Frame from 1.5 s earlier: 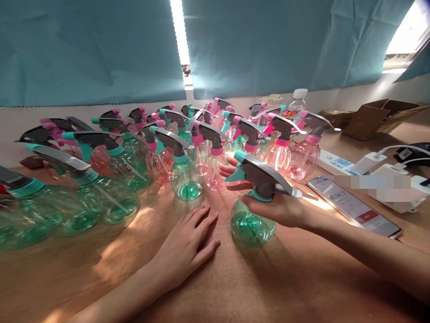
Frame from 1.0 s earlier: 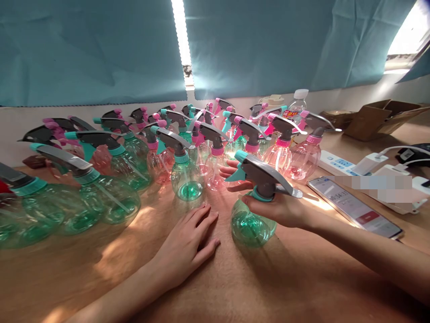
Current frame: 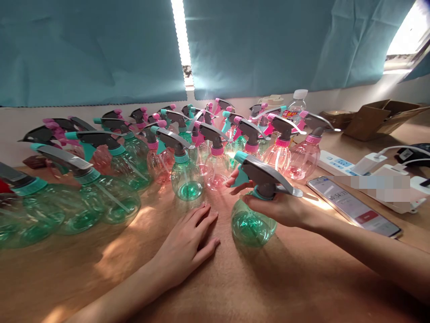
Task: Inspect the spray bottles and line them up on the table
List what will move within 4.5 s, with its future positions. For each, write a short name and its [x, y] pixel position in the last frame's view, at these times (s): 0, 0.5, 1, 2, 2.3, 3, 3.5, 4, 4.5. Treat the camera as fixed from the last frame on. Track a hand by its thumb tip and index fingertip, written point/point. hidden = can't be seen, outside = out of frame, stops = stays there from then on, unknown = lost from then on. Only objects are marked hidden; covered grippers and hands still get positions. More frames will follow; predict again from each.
green spray bottle: [256, 206] [257, 207] [256, 207] [146, 215] [144, 198] [148, 191] [146, 181] stops
green spray bottle: [185, 170] [185, 170] [185, 170] [185, 170] [185, 170] [185, 170] [185, 170] [181, 175] [189, 219]
left hand: [217, 238]/[220, 215] [217, 238]/[219, 216] [217, 238]/[219, 215] [140, 253]/[137, 218] [129, 263]/[135, 235] [131, 272]/[144, 248] [131, 273]/[145, 252] [147, 269]/[158, 250] [187, 262]/[170, 220]
right hand: [242, 197]/[233, 181] [242, 198]/[226, 183] [239, 199]/[221, 165] [121, 222]/[142, 209] [122, 199]/[143, 178] [123, 186]/[147, 167] [143, 182]/[165, 160] [166, 150]/[179, 151] [165, 195]/[190, 197]

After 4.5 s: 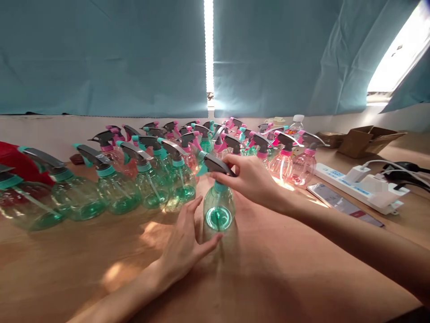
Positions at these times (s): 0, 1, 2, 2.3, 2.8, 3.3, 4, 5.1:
green spray bottle: [219, 199] [262, 205] [268, 195] stops
left hand: [216, 231]/[205, 198] [264, 235]/[253, 197] [240, 228]/[239, 201] [240, 229]/[238, 203] [241, 230]/[238, 204] unknown
right hand: [211, 174]/[226, 178] [254, 181]/[250, 176] [256, 177]/[251, 173] [254, 178]/[245, 164] [253, 179]/[245, 162] [253, 181]/[244, 167] [255, 183]/[248, 175] [258, 183]/[247, 164]

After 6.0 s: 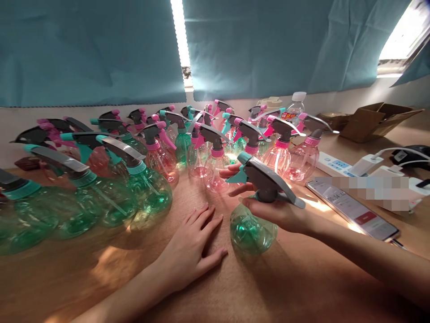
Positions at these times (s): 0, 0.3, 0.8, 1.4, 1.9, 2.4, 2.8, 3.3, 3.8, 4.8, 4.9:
right hand: [240, 202]/[227, 169] [241, 201]/[226, 171] [240, 201]/[227, 165] [239, 200]/[225, 166] [245, 202]/[226, 184] [251, 204]/[229, 189] [243, 203]/[221, 174] [243, 201]/[219, 171] [247, 201]/[226, 171] [243, 200]/[225, 174] [245, 202]/[225, 176]

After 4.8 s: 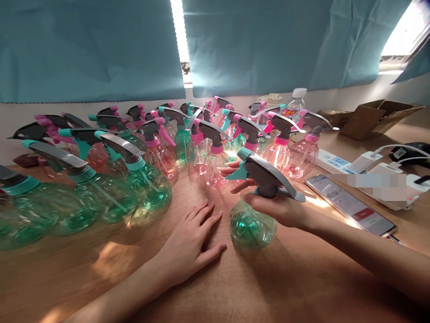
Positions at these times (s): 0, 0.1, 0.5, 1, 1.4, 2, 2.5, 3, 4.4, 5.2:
green spray bottle: [256, 210] [256, 210] [259, 210] [261, 209] [256, 205] [256, 206] [256, 207] [256, 207] [256, 217] [253, 219]
left hand: [224, 245]/[223, 214] [224, 245]/[223, 214] [223, 244]/[222, 213] [224, 243]/[223, 213] [224, 243]/[223, 213] [224, 243]/[224, 213] [223, 244]/[223, 213] [223, 244]/[223, 213] [222, 239]/[224, 214] [204, 255]/[207, 232]
right hand: [241, 196]/[223, 169] [243, 197]/[224, 171] [251, 197]/[233, 187] [251, 197]/[235, 185] [242, 193]/[224, 169] [245, 194]/[223, 168] [246, 195]/[225, 167] [248, 196]/[226, 168] [237, 202]/[220, 181] [246, 247]/[251, 201]

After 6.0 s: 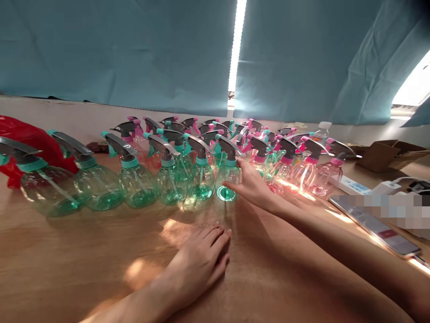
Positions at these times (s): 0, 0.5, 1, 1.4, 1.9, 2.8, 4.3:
pink spray bottle: [258, 162] [258, 162] [258, 162] [256, 165] [260, 174] hidden [312, 199]
left hand: [225, 254]/[234, 238] [223, 252]/[232, 236] [224, 248]/[233, 228] [221, 240]/[230, 222] [224, 242]/[232, 225] [245, 226]/[246, 212] [262, 221]/[268, 208]
right hand: [223, 182]/[231, 158] [224, 179]/[233, 156] [261, 167]/[265, 162] [254, 161]/[263, 152] [258, 170]/[261, 163] unknown

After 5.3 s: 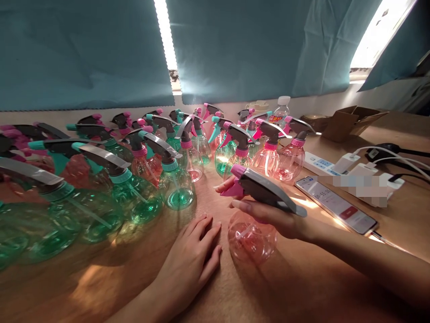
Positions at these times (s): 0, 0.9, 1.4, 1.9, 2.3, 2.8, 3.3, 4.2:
right hand: [233, 207]/[223, 193] [233, 205]/[224, 193] [233, 205]/[224, 193] [233, 205]/[222, 190] [234, 204]/[223, 194] [233, 200]/[251, 207] [233, 198]/[229, 192] [230, 212]/[217, 172]

